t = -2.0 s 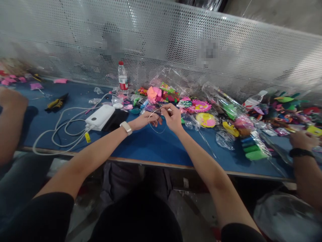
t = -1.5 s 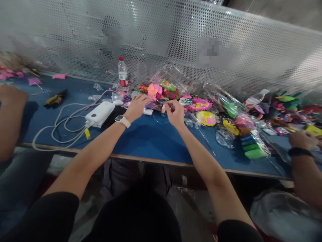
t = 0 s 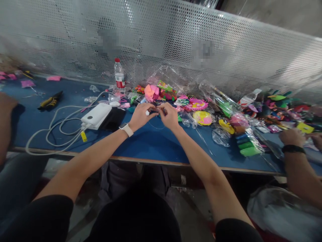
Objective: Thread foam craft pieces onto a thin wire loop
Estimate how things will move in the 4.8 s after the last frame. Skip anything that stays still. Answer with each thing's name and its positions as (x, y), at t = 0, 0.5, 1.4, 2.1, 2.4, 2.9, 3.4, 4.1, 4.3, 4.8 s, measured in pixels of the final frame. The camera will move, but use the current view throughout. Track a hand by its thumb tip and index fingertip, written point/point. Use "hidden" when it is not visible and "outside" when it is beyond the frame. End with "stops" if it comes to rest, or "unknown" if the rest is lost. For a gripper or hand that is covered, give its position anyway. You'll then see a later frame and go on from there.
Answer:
left hand: (158, 112)/(155, 110) (151, 101)/(151, 108) (145, 97)/(144, 98) (155, 109)/(156, 110) (156, 111)/(155, 115) (156, 113)/(153, 112) (155, 108)/(154, 110) (156, 107)/(152, 114) (155, 106)/(151, 112) (149, 97)/(152, 102)

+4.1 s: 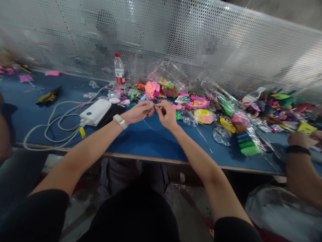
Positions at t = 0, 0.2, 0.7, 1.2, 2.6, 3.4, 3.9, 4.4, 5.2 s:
thin wire loop: (153, 118) (154, 118) (154, 115) (155, 113) (156, 115) (154, 116) (156, 117) (157, 109) (155, 114)
left hand: (155, 104)/(151, 111) (155, 102)/(151, 109) (149, 93)/(152, 99) (150, 95)/(153, 95) (154, 112)/(154, 107) (155, 103)/(153, 109) (161, 111)/(158, 116) (138, 93)/(142, 94) (153, 110)/(157, 104)
right hand: (156, 106)/(154, 107) (156, 105)/(156, 107) (158, 104)/(157, 106) (158, 104)/(159, 107) (156, 106)/(154, 108) (157, 106)/(155, 106) (159, 103)/(158, 105) (162, 101)/(161, 103) (157, 105)/(155, 107)

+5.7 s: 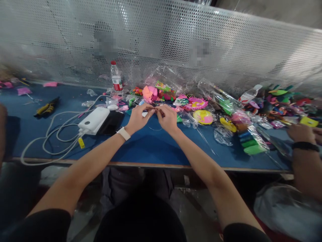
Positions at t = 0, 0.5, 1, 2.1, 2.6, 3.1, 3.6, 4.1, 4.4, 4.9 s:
left hand: (154, 110)/(154, 110) (154, 109)/(153, 114) (153, 112)/(150, 117) (154, 110)/(153, 108) (155, 115)/(155, 108) (155, 115)/(153, 109) (155, 108)/(151, 115) (153, 110)/(152, 112) (152, 112)/(157, 113) (152, 108)/(152, 112)

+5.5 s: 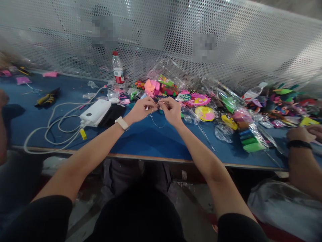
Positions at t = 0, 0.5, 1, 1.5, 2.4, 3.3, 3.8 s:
left hand: (158, 108)/(158, 109) (148, 95)/(149, 92) (156, 105)/(156, 103) (158, 110)/(156, 102) (154, 100)/(154, 104) (142, 94)/(147, 92) (157, 106)/(157, 102)

